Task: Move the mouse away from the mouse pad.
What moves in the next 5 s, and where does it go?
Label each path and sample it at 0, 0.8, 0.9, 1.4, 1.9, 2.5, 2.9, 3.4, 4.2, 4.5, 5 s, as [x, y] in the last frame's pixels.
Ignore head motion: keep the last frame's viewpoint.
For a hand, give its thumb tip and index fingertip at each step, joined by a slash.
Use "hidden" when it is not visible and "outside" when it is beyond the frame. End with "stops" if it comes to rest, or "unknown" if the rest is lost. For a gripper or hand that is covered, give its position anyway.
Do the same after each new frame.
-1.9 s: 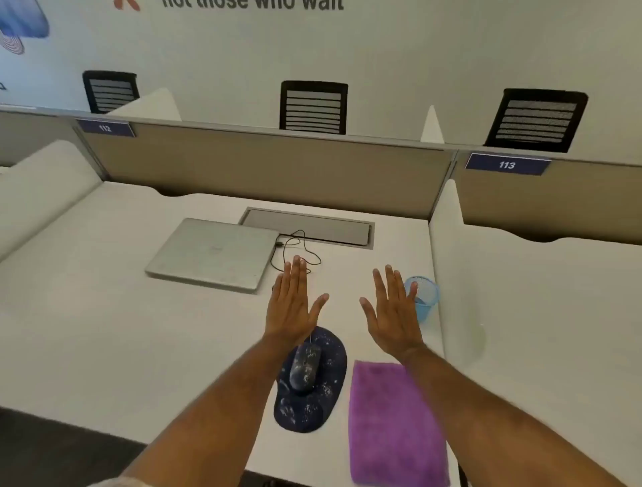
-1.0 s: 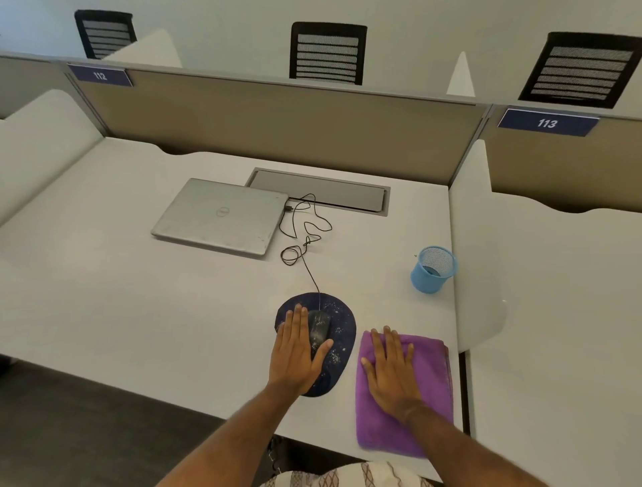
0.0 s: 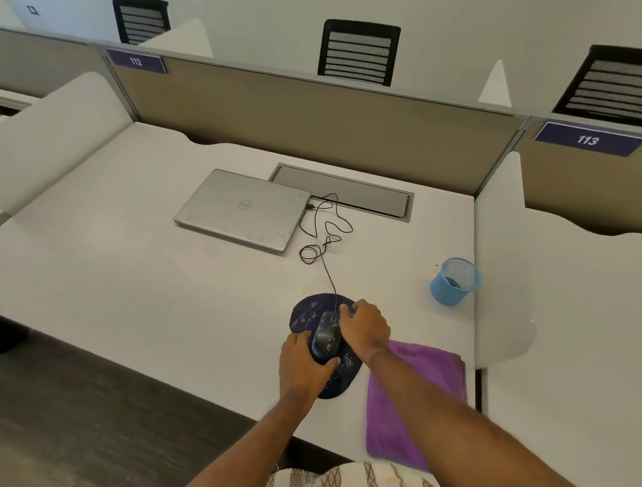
black wired mouse: [326, 336] [329, 335] [329, 334] [329, 334] [330, 333] [318, 321] [287, 308] [251, 311] [245, 317] stops
left hand: [341, 358]/[315, 334] [341, 356]/[316, 332] [341, 356]/[317, 332] [343, 354]/[318, 331] [342, 350]/[317, 328] [332, 336]/[307, 315] [302, 323]/[281, 306] [265, 325]/[242, 311] [259, 330]/[228, 317] [257, 359]/[239, 342] [292, 412]/[284, 390]
right hand: [346, 307]/[356, 308] [366, 337]/[362, 318] [366, 338]/[362, 316] [366, 344]/[363, 314] [370, 348]/[367, 318] [367, 343]/[367, 318] [366, 342]/[367, 317] [365, 343]/[366, 319] [361, 339]/[365, 318] [401, 321]/[402, 302] [464, 284]/[479, 265]

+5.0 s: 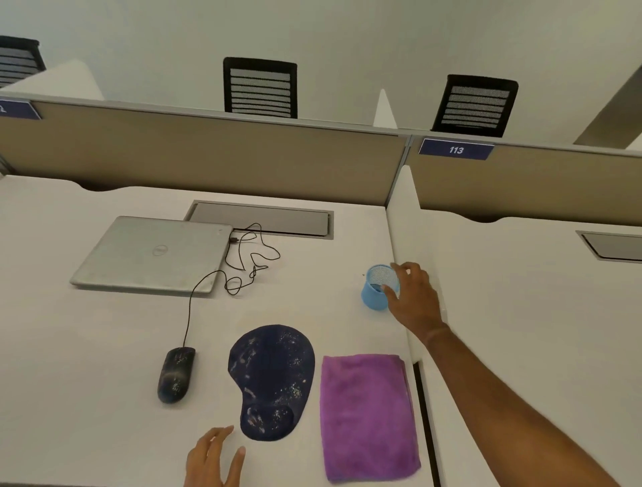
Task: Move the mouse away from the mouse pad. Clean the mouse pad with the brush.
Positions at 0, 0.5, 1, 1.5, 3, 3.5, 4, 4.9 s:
small blue brush: hidden [379, 290] [382, 286] [357, 280] [302, 328] [309, 357] [305, 355] [324, 325]
left hand: [244, 466]/[232, 445] [247, 452]/[233, 438] [246, 457]/[233, 442] [245, 450]/[238, 424] [240, 456]/[234, 425] stops
right hand: [385, 289]/[394, 270] [378, 293]/[381, 283] [381, 288]/[380, 285] [371, 272]/[372, 270] [314, 317]/[315, 319] [318, 346]/[320, 347] [313, 345]/[315, 346] [330, 319]/[331, 320]

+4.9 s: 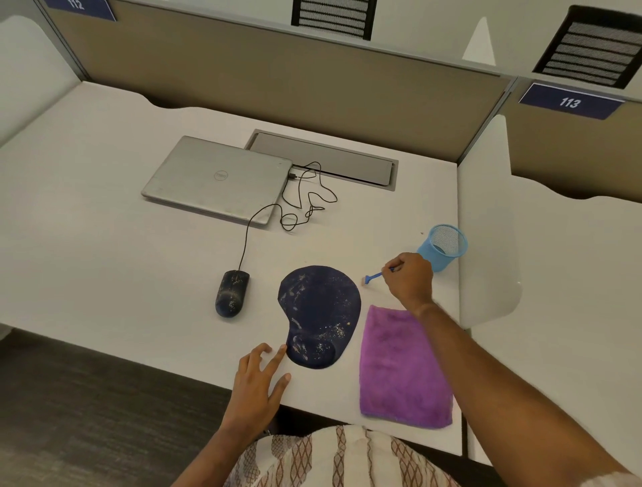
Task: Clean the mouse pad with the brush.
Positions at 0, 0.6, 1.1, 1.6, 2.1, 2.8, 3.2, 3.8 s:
small blue brush: [378, 275] [379, 281] [359, 325] [346, 322] [366, 305] [355, 315] [352, 345] [349, 351]
right hand: [386, 270]/[387, 271] [389, 279]/[390, 280] [375, 316]/[376, 316] [354, 315]/[355, 316] [378, 309]/[372, 307] [374, 328]/[360, 321] [375, 359]/[359, 351] [373, 371]/[357, 359]

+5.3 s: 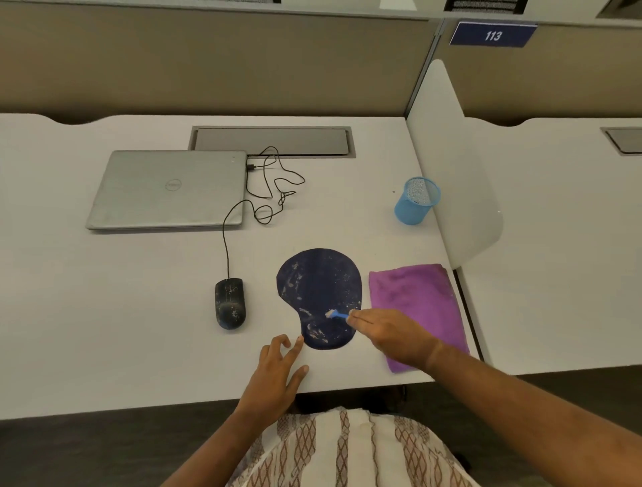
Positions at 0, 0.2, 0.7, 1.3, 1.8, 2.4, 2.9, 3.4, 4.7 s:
small blue brush: [343, 316] [347, 319] [344, 316] [355, 303] [372, 298] [373, 310] [359, 303] [378, 299] [383, 295]
right hand: [364, 337]/[350, 321] [375, 336]/[361, 324] [366, 333]/[351, 319] [379, 320]/[363, 308] [396, 317]/[381, 303] [386, 314]/[382, 307] [362, 301]/[367, 295] [386, 295]/[388, 301] [386, 293]/[389, 301]

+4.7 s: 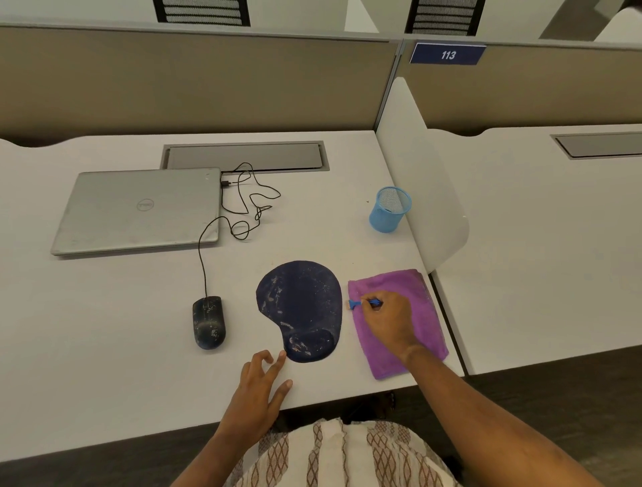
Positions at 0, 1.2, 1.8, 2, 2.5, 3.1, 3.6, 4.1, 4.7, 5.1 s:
small blue brush: [362, 303] [346, 282] [335, 280] [346, 269] [326, 278] [313, 266] [328, 251] [325, 259] [316, 272] [342, 259]
right hand: [365, 301]/[369, 309] [350, 278]/[349, 277] [340, 274]/[339, 274] [350, 266]/[350, 263] [332, 272]/[330, 272] [319, 261]/[318, 262] [332, 249]/[331, 250] [334, 258]/[332, 258] [325, 270]/[323, 269] [345, 258]/[344, 257]

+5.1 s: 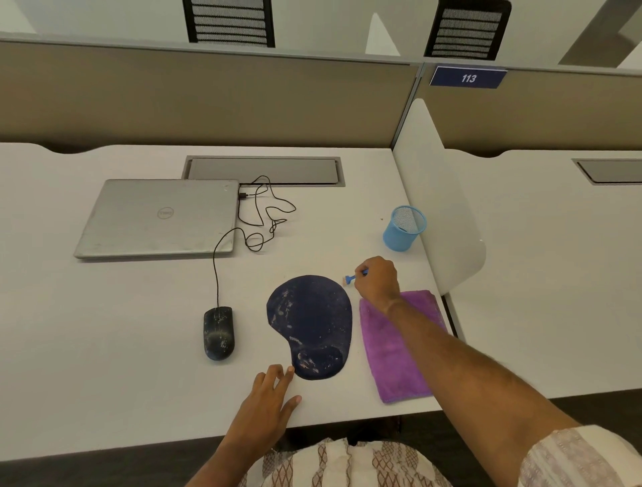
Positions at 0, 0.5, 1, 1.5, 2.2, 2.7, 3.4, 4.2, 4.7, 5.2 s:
small blue brush: [354, 276] [353, 294] [332, 323] [359, 307] [371, 298] [363, 291] [364, 276] [350, 321] [359, 338] [346, 335]
right hand: [358, 276]/[356, 275] [360, 291]/[360, 290] [340, 319]/[335, 320] [365, 304]/[363, 304] [374, 294]/[373, 295] [369, 290]/[369, 288] [370, 276]/[367, 276] [354, 321]/[352, 322] [367, 334]/[365, 336] [356, 334]/[353, 335]

